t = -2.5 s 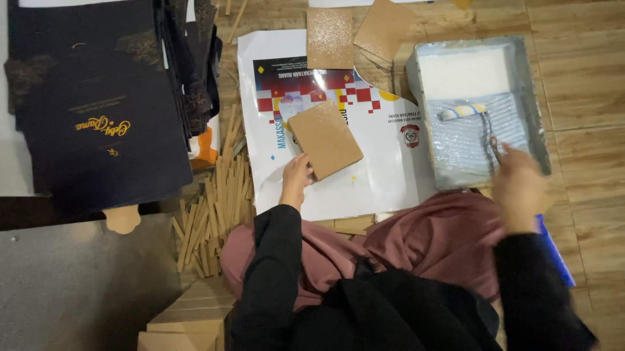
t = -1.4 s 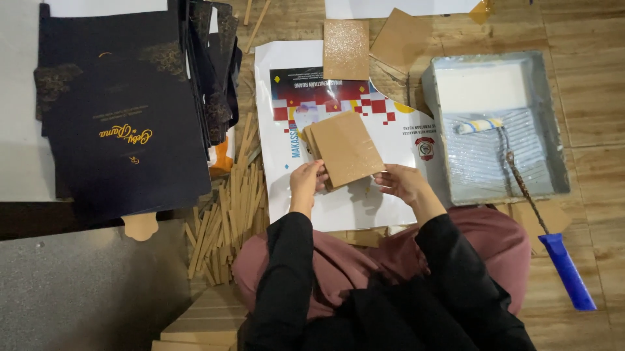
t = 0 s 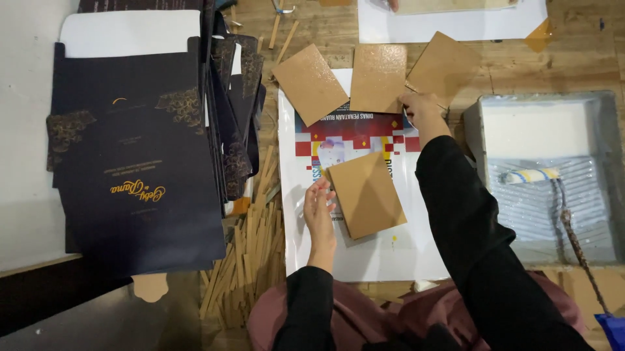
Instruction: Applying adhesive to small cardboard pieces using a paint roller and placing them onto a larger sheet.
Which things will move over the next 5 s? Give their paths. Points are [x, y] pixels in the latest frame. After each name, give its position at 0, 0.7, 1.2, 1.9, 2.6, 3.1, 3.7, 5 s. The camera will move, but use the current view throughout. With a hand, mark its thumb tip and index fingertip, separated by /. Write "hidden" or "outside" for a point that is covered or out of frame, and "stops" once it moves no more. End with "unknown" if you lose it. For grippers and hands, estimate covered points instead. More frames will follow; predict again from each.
paint roller with blue handle: [573, 239] [573, 239] [573, 239] [586, 272] [457, 282] [439, 268] [607, 284] [573, 264]
small brown cardboard piece: [378, 78] [400, 137] [366, 181] [366, 181] [366, 181] [366, 181] [366, 181] [383, 131]
left hand: [322, 190]/[325, 179] [322, 193]/[323, 187] [338, 212]/[337, 207] [327, 211]/[330, 204] [310, 195]/[311, 189] [308, 197]/[309, 190] [312, 204]/[313, 196] [339, 202]/[335, 196]
right hand: [401, 99]/[408, 99] [438, 157]/[436, 156] [528, 220]/[544, 208] [613, 332]/[614, 294] [504, 332]/[474, 301] [477, 306]/[449, 278] outside [420, 163]/[421, 158]

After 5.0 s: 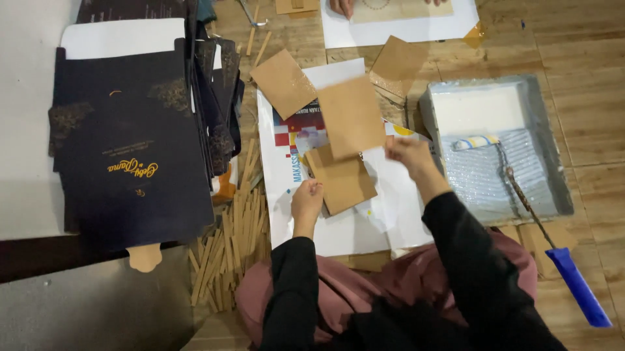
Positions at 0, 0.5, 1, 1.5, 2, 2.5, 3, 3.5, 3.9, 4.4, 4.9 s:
small brown cardboard piece: [352, 117] [340, 74] stops
stack of cardboard pieces: outside outside outside outside outside outside outside [344, 259] [392, 212] [387, 243] [363, 231]
dark crumpled cloth: outside outside outside outside outside outside outside [167, 345] [186, 288] stops
left hand: [320, 186]/[317, 183] [319, 185]/[313, 179] [321, 245]/[317, 238] outside outside outside outside outside [236, 281]/[211, 266] [349, 261]/[346, 225] [331, 232]/[303, 211]
right hand: [388, 145]/[389, 141] [393, 133]/[388, 128] [252, 266]/[232, 260] outside/[202, 350] outside/[208, 328] outside outside [386, 258]/[386, 244] [425, 228]/[427, 219] [404, 263]/[410, 231] [389, 241]/[393, 217]

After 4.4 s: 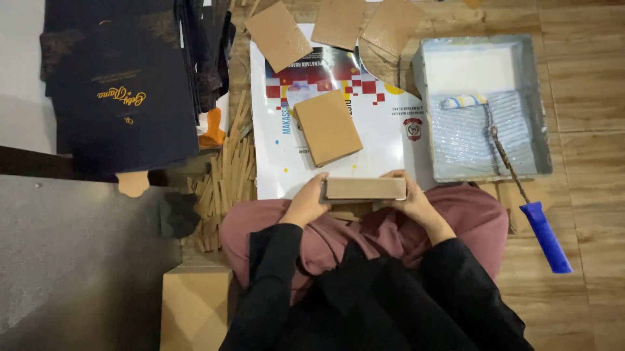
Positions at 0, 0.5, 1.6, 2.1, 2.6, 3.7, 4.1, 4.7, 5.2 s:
stack of cardboard pieces: [328, 128] [328, 128] [333, 117] [393, 101] [337, 116] [321, 134] [336, 126] [324, 129] [326, 127]
stack of cardboard pieces: [364, 189] [339, 171] [306, 142] [306, 141] [299, 153] [318, 133] hidden hidden hidden
left hand: [328, 206]/[327, 173] [307, 167]/[283, 149] [284, 130]/[286, 132] [290, 129]/[287, 135] [275, 129]/[280, 135] [286, 125]/[286, 134] [337, 149]/[300, 109] [337, 150]/[297, 113] [333, 150]/[298, 120]
right hand: [378, 207]/[386, 177] [364, 181]/[369, 160] [340, 113]/[348, 125] [419, 88]/[425, 95] [360, 98]/[364, 94] [341, 107]/[351, 104] [352, 153]/[350, 146] [335, 157]/[340, 145] [341, 155]/[341, 140]

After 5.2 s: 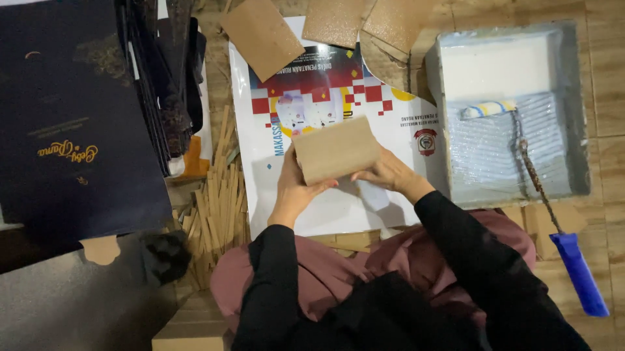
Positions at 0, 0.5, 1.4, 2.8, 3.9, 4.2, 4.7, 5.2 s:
paint roller with blue handle: [536, 180] [536, 180] [542, 176] [527, 222] [428, 224] [418, 223] [402, 204] [395, 209]
stack of cardboard pieces: [336, 150] [323, 143] [320, 127] [334, 138] stops
left hand: [344, 184]/[303, 141] [279, 141]/[293, 137] [289, 160]/[298, 151] [311, 170]/[314, 169] [318, 167]/[314, 168] stops
right hand: [353, 179]/[352, 158] [346, 119]/[348, 119] [553, 223]/[583, 214] [538, 290]/[541, 239] [458, 279]/[451, 227] [421, 252]/[424, 209] [409, 212]/[388, 180] [413, 225]/[385, 187]

